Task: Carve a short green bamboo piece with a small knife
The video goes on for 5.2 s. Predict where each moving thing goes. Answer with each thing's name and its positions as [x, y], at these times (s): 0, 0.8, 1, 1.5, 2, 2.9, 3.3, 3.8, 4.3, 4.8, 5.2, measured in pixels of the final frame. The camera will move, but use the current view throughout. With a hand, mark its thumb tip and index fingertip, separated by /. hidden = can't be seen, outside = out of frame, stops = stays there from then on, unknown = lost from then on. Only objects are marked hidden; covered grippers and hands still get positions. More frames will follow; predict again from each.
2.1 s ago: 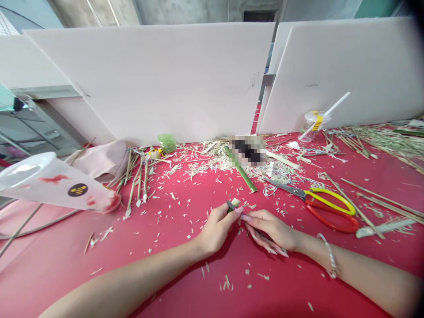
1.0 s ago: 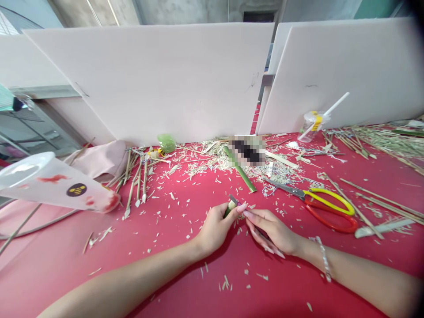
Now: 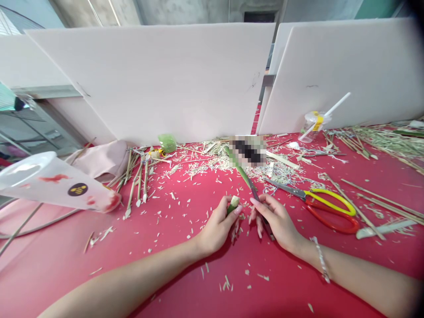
short green bamboo piece: [231, 208] [223, 214] [224, 212] [232, 223] [231, 223] [231, 224] [231, 219] [233, 216] hidden hidden hidden
small metal carving knife: [262, 215] [242, 212] [242, 212] [241, 217] [242, 217] [242, 217] [240, 215] hidden hidden hidden hidden
left hand: [242, 206]/[237, 210] [229, 201]/[213, 211] [232, 202]/[220, 208] [242, 211]/[232, 215] [244, 211]/[232, 215] [241, 212]/[231, 216] [249, 206]/[233, 208] [246, 203]/[262, 204] [241, 209]/[262, 212] [241, 212]/[262, 214] [242, 211]/[259, 213]
right hand: [252, 200]/[256, 208] [241, 210]/[250, 218] [239, 215]/[250, 222] [239, 219]/[246, 222] [238, 221]/[248, 224] [239, 222]/[255, 227] [238, 219]/[250, 223] [238, 217]/[243, 217] [250, 220]/[241, 220] [257, 222]/[246, 224] [251, 222]/[241, 220]

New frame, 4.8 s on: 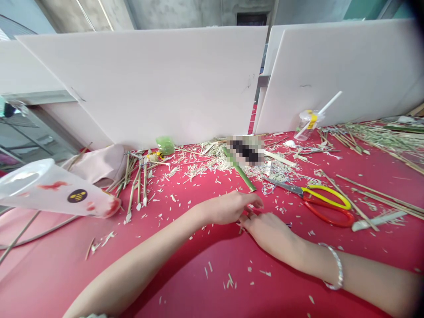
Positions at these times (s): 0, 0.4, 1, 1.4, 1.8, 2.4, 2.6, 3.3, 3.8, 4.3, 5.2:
left hand: [241, 211]/[262, 212] [242, 210]/[258, 212] [242, 207]/[258, 206] [240, 205]/[256, 204] [238, 203]/[254, 204] [239, 204]/[255, 206] [239, 204]/[254, 205] [239, 206]/[253, 205] [239, 206]/[253, 215] [244, 210]/[253, 212] [237, 205]/[235, 206]
right hand: [257, 221]/[246, 223] [251, 221]/[242, 219] [256, 222]/[246, 220] [256, 221]/[247, 221] [254, 223]/[247, 221] [254, 222]/[247, 222] [254, 222]/[247, 222] [256, 225]/[247, 222] [253, 220]/[244, 220] [250, 216]/[240, 218] [242, 214]/[242, 217]

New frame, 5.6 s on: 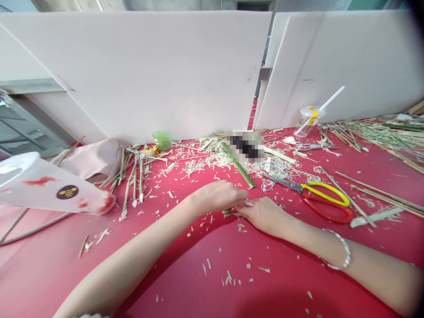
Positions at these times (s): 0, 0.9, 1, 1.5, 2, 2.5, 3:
short green bamboo piece: [227, 211] [228, 211] [228, 211] [227, 211] [226, 206] [232, 192] [246, 217]
left hand: [241, 201]/[233, 204] [244, 200]/[235, 205] [244, 200]/[235, 205] [247, 200]/[235, 205] [238, 190]/[230, 196] [228, 168]/[229, 185] [257, 226]/[251, 225]
right hand: [242, 212]/[238, 214] [239, 207]/[241, 211] [239, 208]/[241, 211] [239, 206]/[243, 213] [240, 211]/[244, 215] [243, 196]/[252, 201] [247, 200]/[247, 204]

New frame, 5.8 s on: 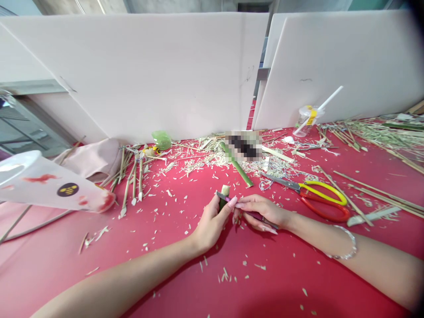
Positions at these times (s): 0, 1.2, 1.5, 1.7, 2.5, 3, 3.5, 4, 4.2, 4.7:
right hand: [237, 205]/[235, 219] [235, 203]/[239, 220] [235, 202]/[239, 219] [235, 203]/[241, 220] [236, 205]/[243, 218] [236, 204]/[244, 218] [237, 204]/[246, 217] [235, 204]/[245, 218] [236, 205]/[245, 219] [239, 206]/[253, 221]

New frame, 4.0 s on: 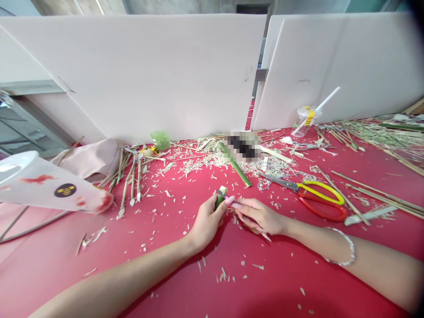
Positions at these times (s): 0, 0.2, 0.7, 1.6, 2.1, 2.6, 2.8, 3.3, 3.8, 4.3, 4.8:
right hand: [234, 204]/[243, 218] [234, 205]/[243, 219] [237, 206]/[251, 221] [234, 205]/[247, 222] [235, 208]/[252, 221] [234, 208]/[244, 223] [235, 209]/[248, 223] stops

